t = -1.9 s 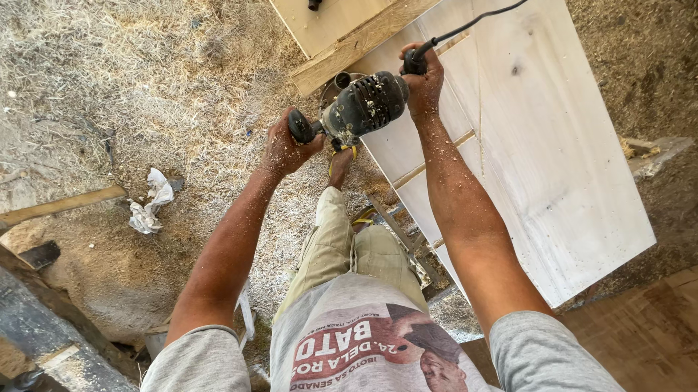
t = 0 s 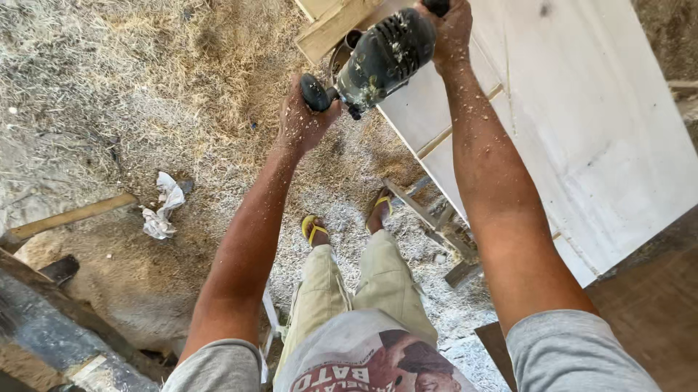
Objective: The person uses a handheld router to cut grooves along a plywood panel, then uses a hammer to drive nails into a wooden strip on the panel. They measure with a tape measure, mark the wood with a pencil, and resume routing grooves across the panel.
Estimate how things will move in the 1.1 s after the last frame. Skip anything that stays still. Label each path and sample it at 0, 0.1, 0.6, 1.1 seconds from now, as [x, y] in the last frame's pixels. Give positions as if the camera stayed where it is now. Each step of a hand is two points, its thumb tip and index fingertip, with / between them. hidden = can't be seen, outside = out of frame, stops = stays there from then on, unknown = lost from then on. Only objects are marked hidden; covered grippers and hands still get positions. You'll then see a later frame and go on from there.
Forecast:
gray-green electric plunge router: [382, 60] [382, 62] [379, 58] [394, 47]
left hand: [344, 97]/[318, 65] [345, 99]/[321, 70] [341, 100]/[319, 79] [362, 85]/[349, 56]
right hand: outside outside/[422, 2] outside outside

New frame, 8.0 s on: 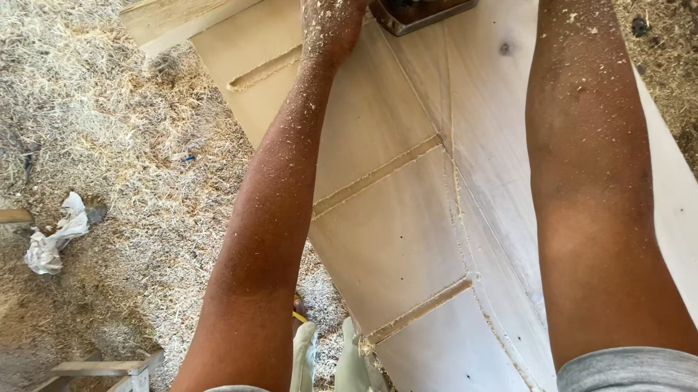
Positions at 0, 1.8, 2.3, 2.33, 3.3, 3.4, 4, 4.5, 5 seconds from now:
gray-green electric plunge router: hidden outside outside outside outside outside [487, 273] [501, 288] [501, 288]

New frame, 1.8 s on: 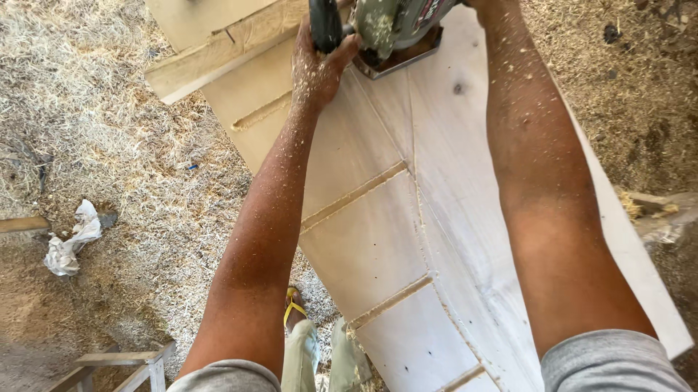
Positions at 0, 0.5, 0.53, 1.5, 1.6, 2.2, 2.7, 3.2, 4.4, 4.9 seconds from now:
gray-green electric plunge router: [395, 27] outside outside outside [461, 42] [443, 271] [439, 287] stops
left hand: [366, 22]/[340, 3] [365, 37]/[338, 16] [365, 36]/[339, 17] [375, 39]/[349, 25] [384, 74]/[362, 71] [407, 245]/[389, 256] [371, 214]/[357, 200] [309, 218]/[298, 214] [356, 324]/[343, 317] [337, 295]/[325, 286]

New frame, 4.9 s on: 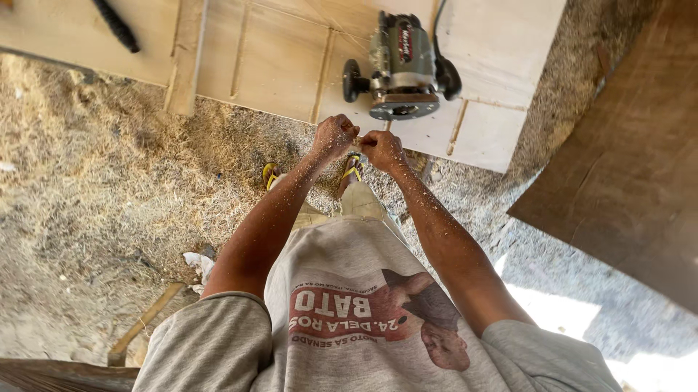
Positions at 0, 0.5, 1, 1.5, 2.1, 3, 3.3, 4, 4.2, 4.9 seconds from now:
left hand: [359, 127]/[351, 131] [275, 112]/[270, 111] [252, 96]/[242, 67] [272, 78]/[257, 31] [259, 93]/[260, 75] [202, 168]/[224, 138] [204, 164]/[219, 132] [253, 139]/[240, 90] [262, 127]/[247, 78] [264, 93]/[251, 48]
right hand: [358, 144]/[358, 141] [263, 116]/[278, 111] [253, 79]/[273, 33] [254, 13]/outside [244, 44]/outside [227, 157]/[240, 137] [225, 173]/[236, 149] [276, 155]/[304, 121] [299, 147]/[329, 111] [300, 101]/[310, 95]

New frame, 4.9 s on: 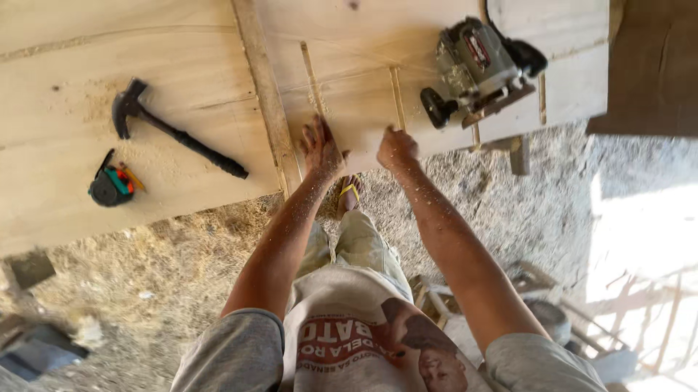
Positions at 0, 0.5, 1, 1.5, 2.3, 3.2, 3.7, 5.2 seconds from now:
black claw hammer: [177, 134] [177, 134] [170, 127] [139, 127] [272, 79] [495, 183] [509, 164] outside
left hand: [348, 150]/[323, 117] [253, 149]/[253, 154] [184, 162]/[168, 155] [225, 139]/[207, 119] [305, 75]/[282, 55] [459, 140]/[472, 101] [460, 126]/[464, 107] [280, 45]/[257, 47]
right hand: [384, 141]/[388, 130] [279, 141]/[283, 139] [206, 162]/[214, 132] [190, 145]/[182, 128] [282, 118]/[293, 81] [482, 175]/[469, 171] [477, 160]/[465, 160] outside

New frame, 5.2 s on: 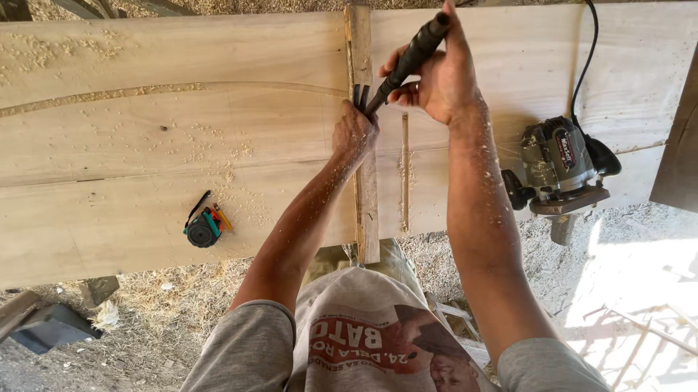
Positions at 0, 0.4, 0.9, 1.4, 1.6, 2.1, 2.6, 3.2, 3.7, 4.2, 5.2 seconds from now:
gray-green electric plunge router: [558, 163] [558, 163] [558, 163] [558, 163] [558, 163] [558, 163] [558, 163] [583, 154] [581, 144] [576, 146] [561, 158]
black claw hammer: [397, 74] [396, 5] [545, 37] [485, 46] [489, 47] [490, 186] [644, 255] stops
left hand: [374, 109]/[350, 106] [377, 93]/[356, 94] [377, 83]/[357, 69] [380, 85]/[357, 67] [371, 106]/[359, 88] [397, 166]/[382, 141] [544, 208]/[531, 189] [588, 153]/[552, 155] [592, 136]/[549, 146] [582, 139]/[541, 151] [564, 161]/[525, 169]
right hand: [451, 15]/[390, 70] [425, 0]/[380, 44] [417, 75]/[381, 97] [417, 67]/[376, 86] [440, 60]/[395, 69] [494, 180]/[473, 176] [506, 221]/[499, 215] [550, 203]/[539, 191] [560, 180]/[559, 170] [570, 170]/[552, 166] [538, 182]/[543, 195]

